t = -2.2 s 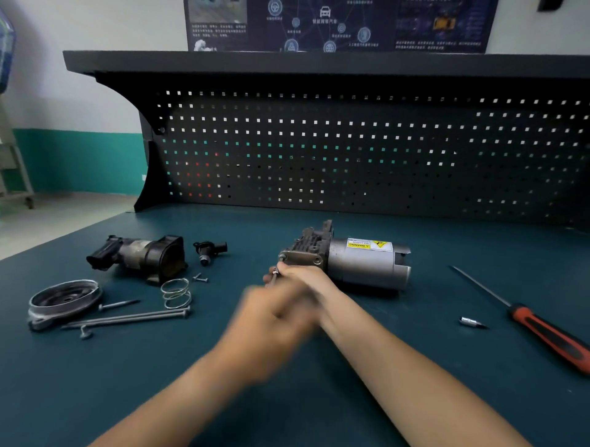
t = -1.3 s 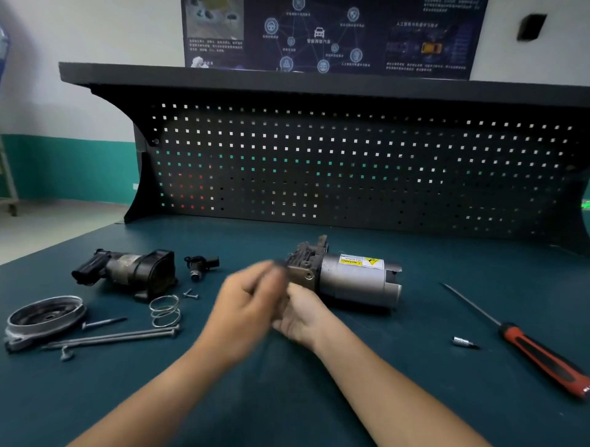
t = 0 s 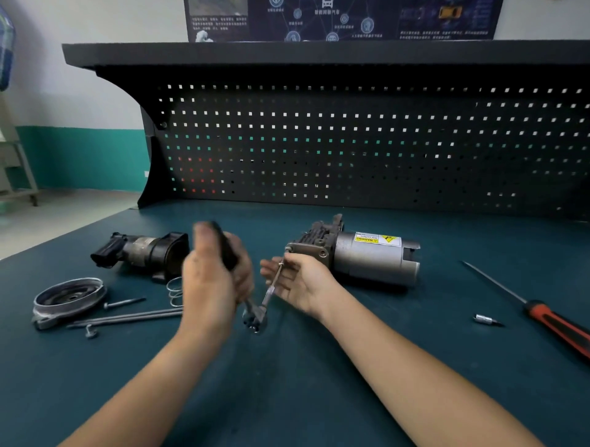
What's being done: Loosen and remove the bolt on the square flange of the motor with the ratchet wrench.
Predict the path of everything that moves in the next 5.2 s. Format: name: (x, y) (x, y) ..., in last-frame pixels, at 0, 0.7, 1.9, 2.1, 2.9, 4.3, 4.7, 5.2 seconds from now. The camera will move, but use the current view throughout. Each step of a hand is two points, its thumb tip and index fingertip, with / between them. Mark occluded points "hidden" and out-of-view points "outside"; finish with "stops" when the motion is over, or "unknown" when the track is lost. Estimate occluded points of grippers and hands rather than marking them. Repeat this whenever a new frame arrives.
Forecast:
ratchet wrench with black handle and extension: (251, 311) (247, 306) (234, 310) (241, 315) (242, 313) (247, 307) (234, 303) (254, 315)
left hand: (206, 214)/(243, 254) (179, 212)/(218, 245) (184, 220)/(221, 257) (210, 227)/(243, 268) (199, 223)/(237, 260) (173, 222)/(218, 250) (146, 226)/(191, 249) (239, 245)/(258, 274)

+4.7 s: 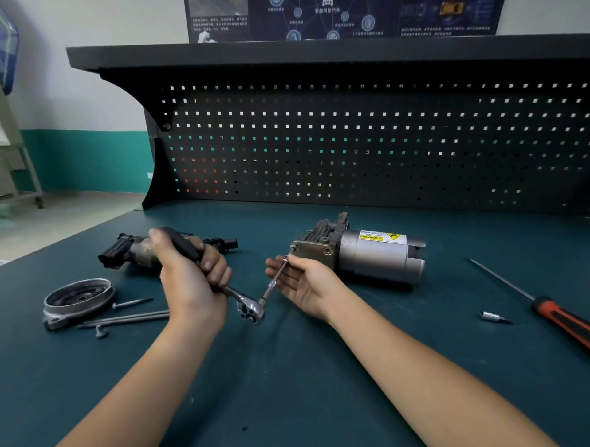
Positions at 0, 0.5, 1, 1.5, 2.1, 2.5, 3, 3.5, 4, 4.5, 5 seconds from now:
ratchet wrench with black handle and extension: (242, 301) (262, 313) (267, 307) (260, 288) (247, 303) (298, 302) (284, 282) (236, 301) (241, 298) (297, 283) (315, 322)
left hand: (154, 226)/(199, 249) (248, 244)/(266, 273) (267, 243)/(253, 238) (268, 251)/(268, 243) (212, 221)/(218, 252) (334, 302)/(318, 299) (317, 281)/(295, 290) (199, 228)/(201, 256) (206, 222)/(208, 253) (333, 283)/(323, 287) (349, 332)/(333, 320)

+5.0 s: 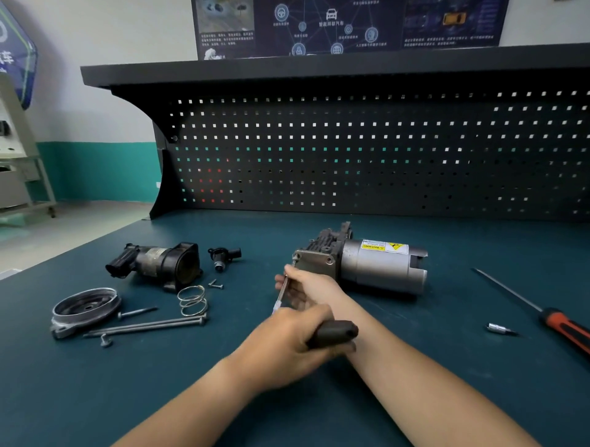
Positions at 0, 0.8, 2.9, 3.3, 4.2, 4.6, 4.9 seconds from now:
ratchet wrench with black handle and extension: (315, 334) (267, 286) hidden (105, 297) (264, 334) (266, 331) (277, 330)
short silver flange bolt: hidden (294, 268) (182, 314) (94, 340) (111, 343) stops
left hand: (349, 345)/(333, 332) (304, 269)/(295, 286) unknown
right hand: (280, 269)/(280, 274) (289, 266)/(285, 269) (194, 305)/(191, 308) (108, 337)/(112, 332) (311, 302)/(301, 293) (348, 272)/(347, 285) (376, 278)/(384, 241)

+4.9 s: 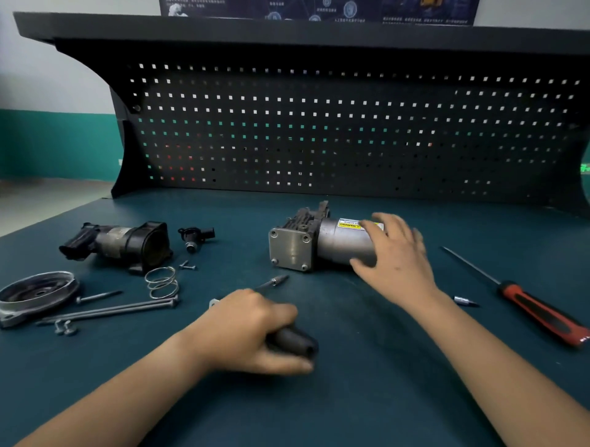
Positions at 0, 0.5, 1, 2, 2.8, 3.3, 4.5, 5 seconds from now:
ratchet wrench with black handle and extension: (254, 309) (190, 295) (187, 294) (187, 294) (187, 294) (187, 294) (187, 294) (194, 304)
silver motor with square flange: (334, 242) (334, 242) (326, 241) (356, 234) (349, 231) (338, 233) (342, 245) (340, 249)
short silver flange bolt: (305, 266) (305, 266) hidden hidden (356, 261) (348, 242) (357, 246) (333, 241)
left hand: (309, 359)/(274, 340) (209, 368)/(240, 340) (375, 277)/(413, 208) (416, 261)/(419, 195) (360, 163)/(317, 141) (303, 185)/(279, 199) (294, 221)/(279, 231) (210, 271)/(247, 268)
right hand: (352, 255)/(361, 219) (369, 270)/(413, 217) (389, 281)/(421, 238) (473, 233)/(420, 232) (346, 268)/(365, 226) (359, 250)/(375, 227) (375, 243)/(388, 228) (395, 249)/(395, 243)

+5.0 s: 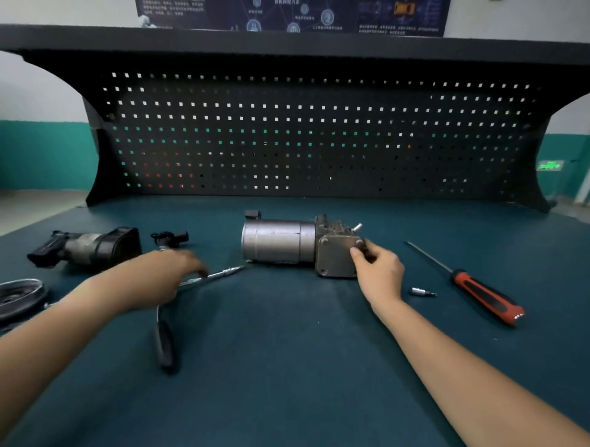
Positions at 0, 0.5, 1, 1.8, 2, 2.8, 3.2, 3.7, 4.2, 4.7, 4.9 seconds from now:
ratchet wrench with black handle and extension: (163, 304) (166, 301) (234, 274) (255, 302) (262, 304) (257, 294) (246, 295) (244, 299) (246, 300) (253, 290) (242, 286)
silver motor with square flange: (302, 245) (281, 237) (281, 237) (281, 237) (281, 237) (285, 237) (282, 238) (281, 238) stops
short silver flange bolt: (324, 241) (324, 241) (324, 241) (324, 241) (324, 241) (304, 235) (288, 238) stops
left hand: (178, 272)/(216, 267) (193, 266)/(181, 272) (201, 179)/(219, 218) (254, 242)/(250, 274) (264, 246)/(262, 274) (263, 221)/(251, 248) (243, 218)/(234, 250) (243, 223)/(234, 252) (256, 226)/(244, 256) (236, 190)/(232, 227) (197, 186)/(204, 217)
right hand: (355, 244)/(357, 239) (340, 247)/(339, 240) (280, 250)/(269, 254) (285, 246)/(273, 251) (286, 246)/(275, 251) (310, 246)/(315, 219) (301, 244)/(304, 226) stops

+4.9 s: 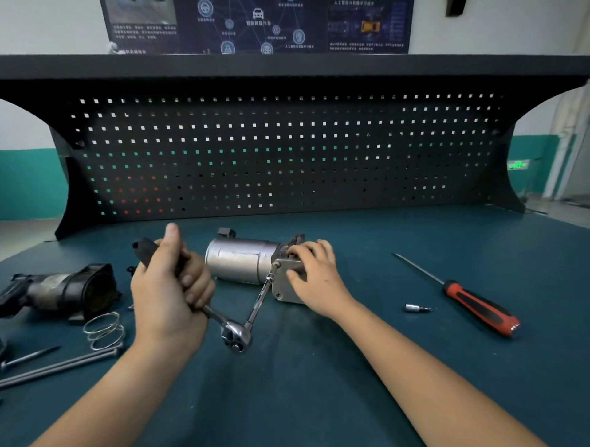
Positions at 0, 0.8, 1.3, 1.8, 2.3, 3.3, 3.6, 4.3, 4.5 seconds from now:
ratchet wrench with black handle and extension: (228, 327) (259, 321) (224, 340) (275, 310) (221, 322) (246, 341) (251, 336) (251, 346) (252, 325)
left hand: (171, 222)/(180, 256) (308, 314)/(288, 317) (176, 235)/(176, 271) (315, 317)/(291, 323) (141, 250)/(155, 279) (256, 253)/(240, 275) (248, 228)/(262, 257) (369, 376)/(341, 350) (248, 261)/(260, 300)
right hand: (289, 266)/(288, 245) (288, 272)/(286, 248) (297, 268)/(295, 243) (273, 284)/(268, 284) (272, 269)/(255, 278) (273, 274)/(268, 283) (276, 271)/(267, 281) (264, 271)/(259, 283) (269, 274)/(256, 281)

